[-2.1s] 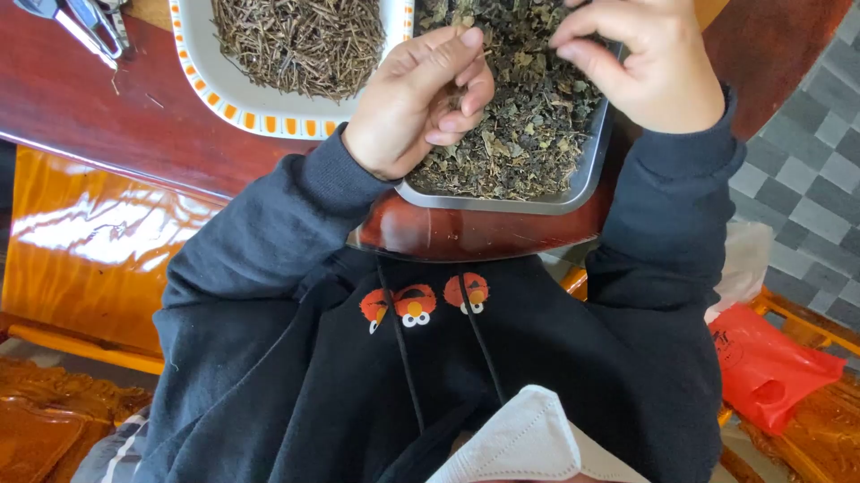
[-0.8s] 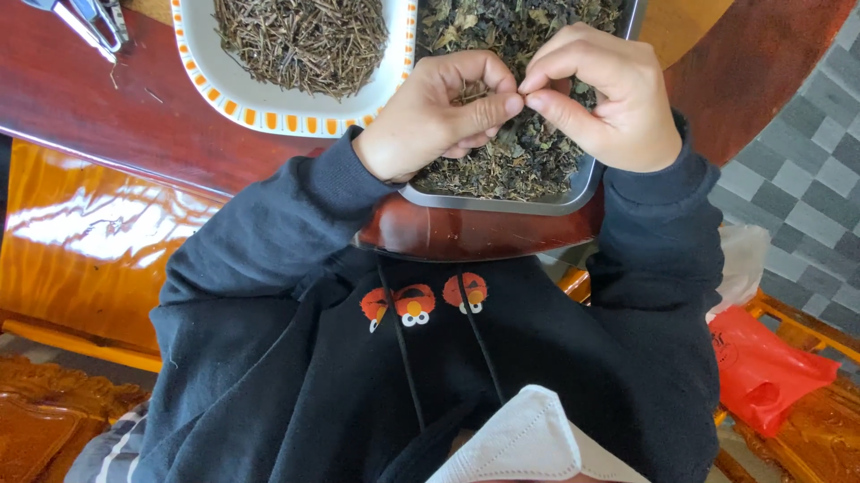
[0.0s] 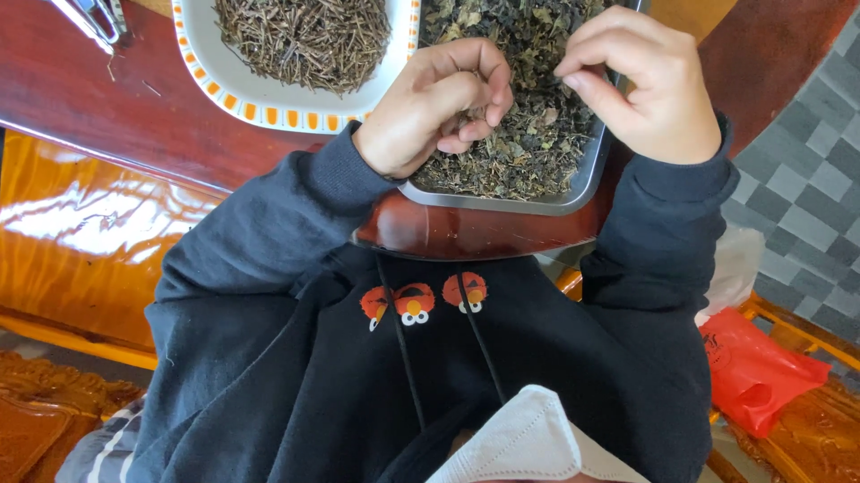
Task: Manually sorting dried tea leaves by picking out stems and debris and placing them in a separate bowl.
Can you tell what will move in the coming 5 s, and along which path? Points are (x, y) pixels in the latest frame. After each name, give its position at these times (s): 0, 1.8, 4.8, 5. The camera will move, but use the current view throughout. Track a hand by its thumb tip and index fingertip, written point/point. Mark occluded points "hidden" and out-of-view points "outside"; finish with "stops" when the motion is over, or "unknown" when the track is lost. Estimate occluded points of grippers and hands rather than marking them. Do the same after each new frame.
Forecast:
small bunch of brown tea stems: (468, 115) (475, 96) (473, 108) (470, 107)
left hand: (488, 96)/(494, 101) (522, 99)/(525, 113) (499, 82)/(510, 89) (501, 73)/(512, 87)
right hand: (564, 63)/(563, 70) outside/(591, 9) unknown

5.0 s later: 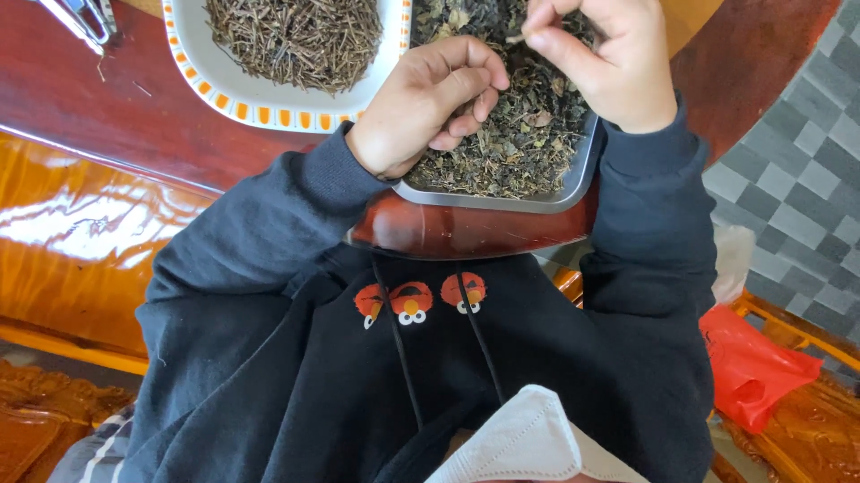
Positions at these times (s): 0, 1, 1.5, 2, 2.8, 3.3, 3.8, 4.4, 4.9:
small bunch of brown tea stems: (461, 107) (462, 105) (462, 98) (459, 106) (454, 64) (456, 70) (459, 77) (464, 91) (467, 94)
left hand: (491, 73)/(502, 87) (487, 84)/(484, 89) (479, 79)/(488, 81) (497, 67)/(492, 85) (489, 74)/(481, 77) (495, 68)/(473, 86) (505, 91)/(475, 82) (516, 98)/(508, 102) (515, 108)/(500, 107)

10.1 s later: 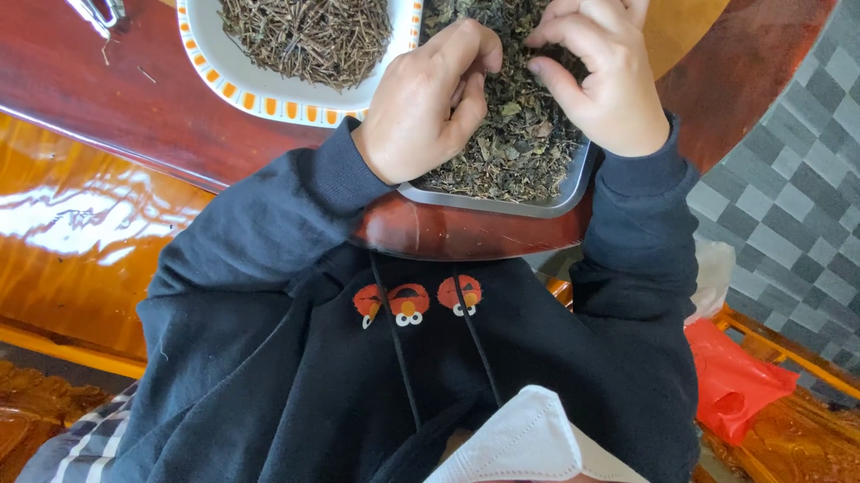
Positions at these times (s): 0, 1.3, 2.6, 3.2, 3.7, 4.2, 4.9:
small bunch of brown tea stems: hidden hidden hidden (454, 60) (445, 74) (446, 71) (449, 68)
left hand: (466, 77)/(488, 72) (480, 72)/(501, 50) (479, 72)/(502, 48) (492, 71)/(493, 68) (495, 74)/(491, 76) (488, 83)/(484, 85) (491, 71)/(480, 76)
right hand: (531, 48)/(538, 51) (539, 19)/(537, 37) (533, 56)/(547, 60) (586, 9)/(565, 21) unknown

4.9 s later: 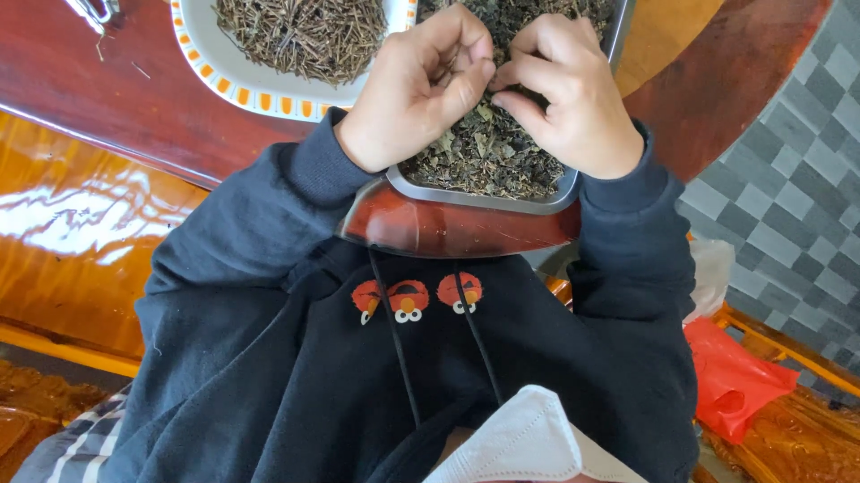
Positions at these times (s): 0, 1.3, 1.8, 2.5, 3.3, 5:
small bunch of brown tea stems: (447, 63) (444, 75) (453, 84) (452, 68) (445, 70) hidden
dark dried tea leaf with stem: hidden (521, 81) (504, 93) hidden hidden hidden
left hand: (490, 66)/(479, 71) (501, 88)/(492, 72) (494, 94)/(492, 91) (484, 75)/(482, 83) (496, 79)/(493, 81) (482, 27)/(502, 87)
right hand: (493, 88)/(503, 84) (530, 71)/(532, 68) (495, 114)/(509, 79) (517, 110)/(524, 82) (524, 91)/(527, 89) (549, 143)/(491, 55)

